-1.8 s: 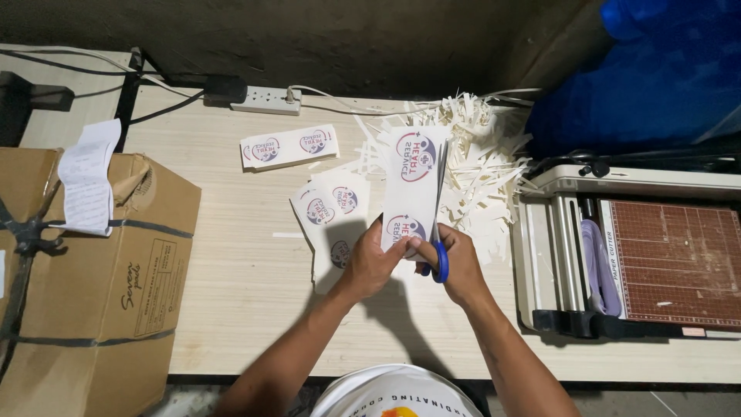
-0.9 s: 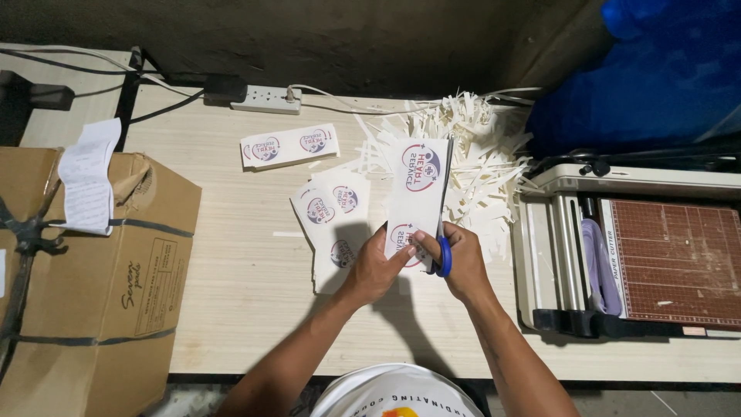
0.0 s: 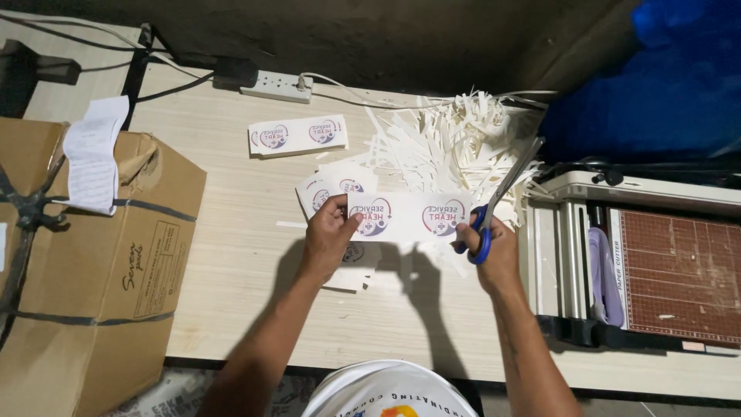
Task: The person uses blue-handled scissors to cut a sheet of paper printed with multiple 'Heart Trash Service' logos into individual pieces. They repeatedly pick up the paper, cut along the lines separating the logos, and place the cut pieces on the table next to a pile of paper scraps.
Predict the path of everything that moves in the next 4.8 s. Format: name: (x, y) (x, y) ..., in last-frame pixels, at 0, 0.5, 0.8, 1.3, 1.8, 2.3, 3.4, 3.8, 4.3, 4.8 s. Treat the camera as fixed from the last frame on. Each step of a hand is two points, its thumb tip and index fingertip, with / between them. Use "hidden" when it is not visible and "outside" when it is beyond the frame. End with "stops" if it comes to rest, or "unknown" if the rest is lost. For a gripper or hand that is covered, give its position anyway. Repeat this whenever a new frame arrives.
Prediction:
blue-handled scissors: (492, 205) (453, 217) (433, 235) (433, 240) (430, 241) (434, 238) (447, 207) (414, 248) stops
paper strip with two logos: (406, 217) (344, 171) (297, 128) stops
paper strip with two logos: (337, 232) (337, 232) (337, 232) (337, 232) (335, 224) (347, 213) (362, 222) (332, 189) (339, 187) (342, 188)
left hand: (364, 217)/(362, 201) (310, 191)/(308, 183) (269, 145)/(267, 138) (269, 149)/(251, 139) (326, 211)/(308, 184) (316, 194)/(312, 188) (398, 236)/(392, 221) (383, 194)/(380, 187) (394, 192)/(392, 187) (398, 192)/(395, 188)
right hand: (460, 227)/(463, 230) (432, 232)/(433, 238) (417, 252)/(427, 260) (418, 255)/(428, 264) (416, 256)/(425, 266) (415, 247)/(418, 256) (420, 230)/(424, 229) (393, 274)/(398, 268) (391, 267)/(397, 271) (393, 264)/(400, 272)

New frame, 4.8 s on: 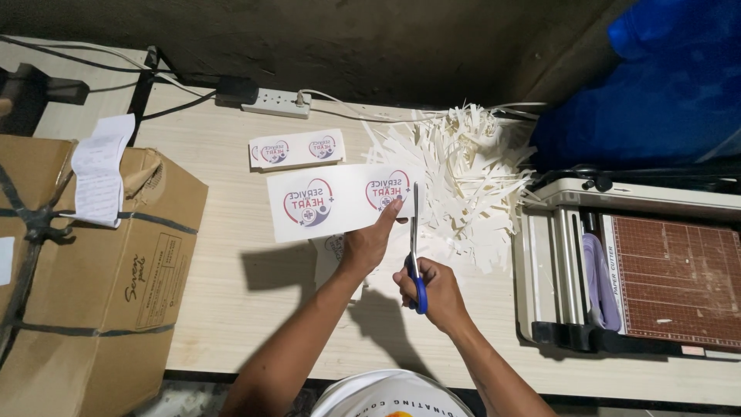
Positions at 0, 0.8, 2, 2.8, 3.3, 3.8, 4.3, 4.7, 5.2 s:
blue-handled scissors: (415, 254) (424, 248) (393, 238) (463, 232) (423, 265) (420, 258) (423, 257) (424, 256) (430, 246)
paper strip with two logos: (344, 200) (355, 203) hidden (409, 210) (384, 169) (400, 171) (400, 167) (400, 168) (405, 181)
left hand: (399, 203)/(396, 200) (408, 215)/(404, 210) (542, 332)/(506, 324) (400, 231)/(402, 210) (385, 202)/(377, 190) (396, 208)/(389, 192) (397, 208)/(389, 187) (400, 209)/(392, 189) (403, 221)/(395, 200)
right hand: (395, 275)/(402, 283) (404, 267)/(411, 276) (399, 259)/(399, 255) (433, 250)/(436, 249) (403, 289)/(408, 287) (401, 281)/(406, 281) (404, 280)/(410, 284) (404, 279)/(411, 285) (407, 265)/(411, 270)

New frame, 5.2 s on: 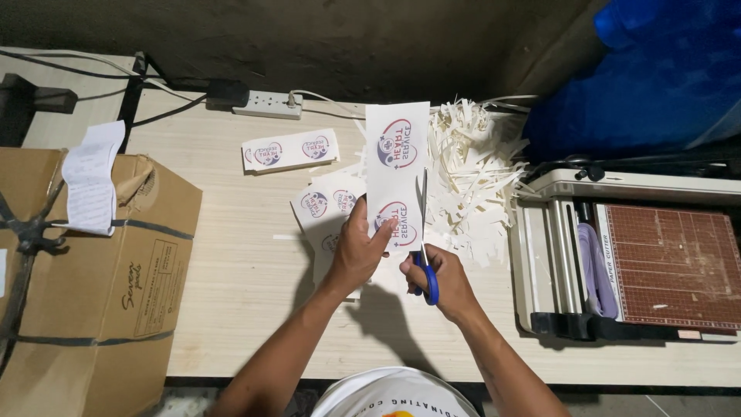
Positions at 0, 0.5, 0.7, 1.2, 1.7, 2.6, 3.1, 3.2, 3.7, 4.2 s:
blue-handled scissors: (424, 243) (424, 241) (427, 236) (432, 232) (440, 225) (496, 197) (487, 208) (469, 213) (415, 262) (413, 257)
paper strip with two logos: (396, 180) (395, 180) (401, 185) (403, 191) (413, 208) (418, 246) (392, 222) (382, 232) (337, 204) (342, 206)
left hand: (395, 220)/(387, 199) (397, 219)/(387, 197) (400, 223)/(390, 200) (403, 231)/(394, 207) (407, 245)/(399, 223) (392, 272)/(393, 237) (388, 259)/(391, 233) (412, 258)/(414, 240) (390, 204)/(391, 202) (396, 207)/(397, 206)
right hand: (401, 263)/(406, 268) (401, 262)/(411, 271) (406, 257)/(410, 264) (407, 250)/(408, 256) (416, 240)/(414, 242) (458, 214)/(460, 208) (452, 226)/(458, 230) (436, 231)/(446, 240) (394, 286)/(400, 281) (396, 280)/(401, 284)

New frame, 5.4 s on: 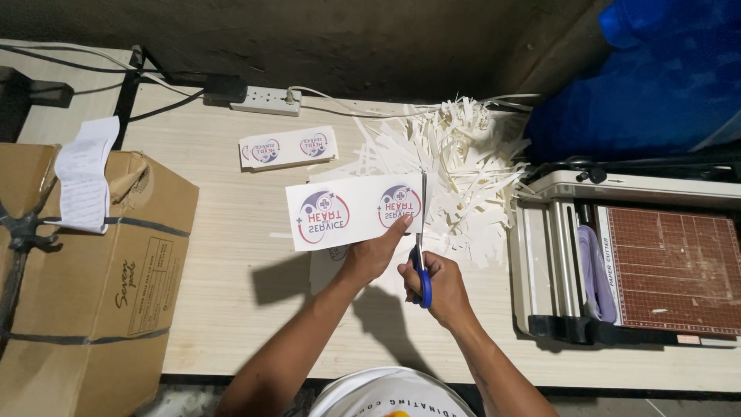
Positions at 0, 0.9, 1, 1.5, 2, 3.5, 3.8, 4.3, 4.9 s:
blue-handled scissors: (420, 247) (458, 218) (457, 220) (413, 265) (414, 259) (420, 248) (426, 238) (427, 234) (439, 225)
paper strip with two logos: (355, 211) (410, 193) (409, 190) (378, 152) (384, 152) (397, 169) (403, 180) (405, 184) (414, 203)
left hand: (409, 220)/(406, 219) (408, 237)/(406, 225) (416, 231)/(408, 216) (387, 196)/(380, 183) (394, 196)/(389, 183) (404, 213)/(397, 195) (407, 224)/(399, 208) (408, 227)/(401, 212) (414, 243)/(408, 227)
right hand: (398, 265)/(408, 276) (427, 239)/(430, 239) (426, 238)/(430, 240) (393, 290)/(399, 286) (397, 283)/(400, 287) (399, 269)/(408, 277) (403, 258)/(409, 264) (403, 253)/(411, 265) (415, 239)/(412, 238)

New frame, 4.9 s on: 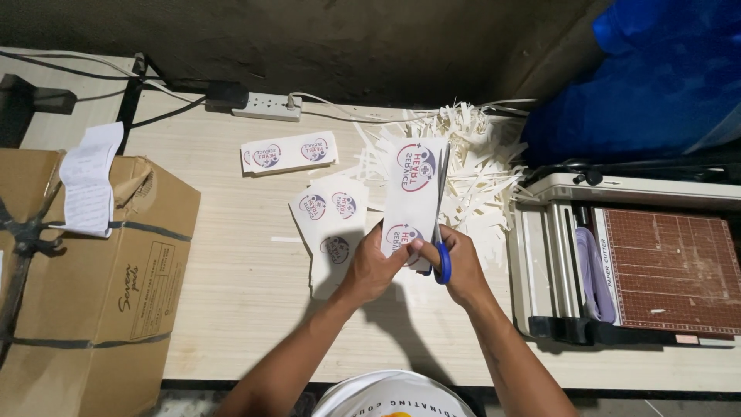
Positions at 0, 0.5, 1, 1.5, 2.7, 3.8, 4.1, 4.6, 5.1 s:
blue-handled scissors: (438, 226) (437, 229) (440, 229) (498, 202) (436, 257) (435, 255) (428, 243) (433, 224) (404, 259)
paper strip with two logos: (412, 204) (411, 208) (412, 213) (417, 240) (296, 142) stops
paper strip with two logos: (324, 228) (324, 228) (324, 228) (324, 228) (324, 228) (329, 232) (355, 232) (353, 236) (321, 199)
left hand: (412, 245)/(407, 229) (413, 247)/(409, 233) (414, 255)/(410, 235) (393, 272)/(388, 241) (274, 164)/(274, 160) (295, 217)/(293, 208) (307, 232)/(305, 224) (373, 254)/(368, 240) (367, 200)/(366, 193)
right hand: (414, 240)/(411, 240) (411, 241)/(412, 246) (415, 241)/(415, 243) (463, 225)/(470, 215) (427, 275)/(441, 279) (422, 273)/(439, 274) (408, 256)/(410, 255) (407, 244)/(410, 248) (385, 284)/(391, 279)

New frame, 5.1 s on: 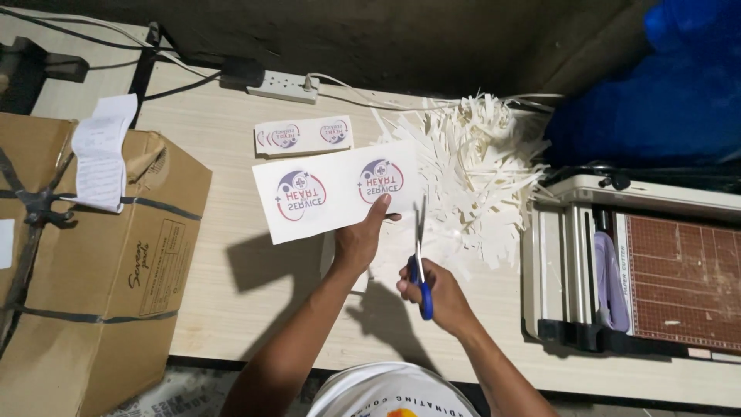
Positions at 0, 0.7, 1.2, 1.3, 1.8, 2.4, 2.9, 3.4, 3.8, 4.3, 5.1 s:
blue-handled scissors: (419, 258) (421, 252) (427, 250) (431, 246) (434, 241) (457, 234) (474, 220) (419, 263) (422, 257) (425, 257) (430, 245)
paper strip with two logos: (338, 191) (354, 190) (363, 197) (369, 204) (370, 208) (375, 198) (420, 189) (394, 149) (402, 149) (406, 150) (411, 159)
left hand: (387, 195)/(386, 188) (403, 198)/(405, 194) (410, 207)/(408, 201) (415, 218)/(414, 210) (417, 221)/(415, 215) (412, 230)/(405, 216) (425, 234)/(416, 220) (397, 196)/(392, 187) (402, 198)/(398, 192) (407, 199)/(404, 192) (411, 209)/(405, 205)
right hand: (398, 282)/(403, 278) (404, 276)/(406, 280) (405, 272)/(412, 279) (410, 266)/(416, 273) (412, 261)/(419, 270) (433, 251)/(429, 248) (441, 236)/(445, 238) (399, 286)/(405, 283) (403, 279)/(408, 280) (406, 277)/(413, 286) (407, 265)/(414, 271)

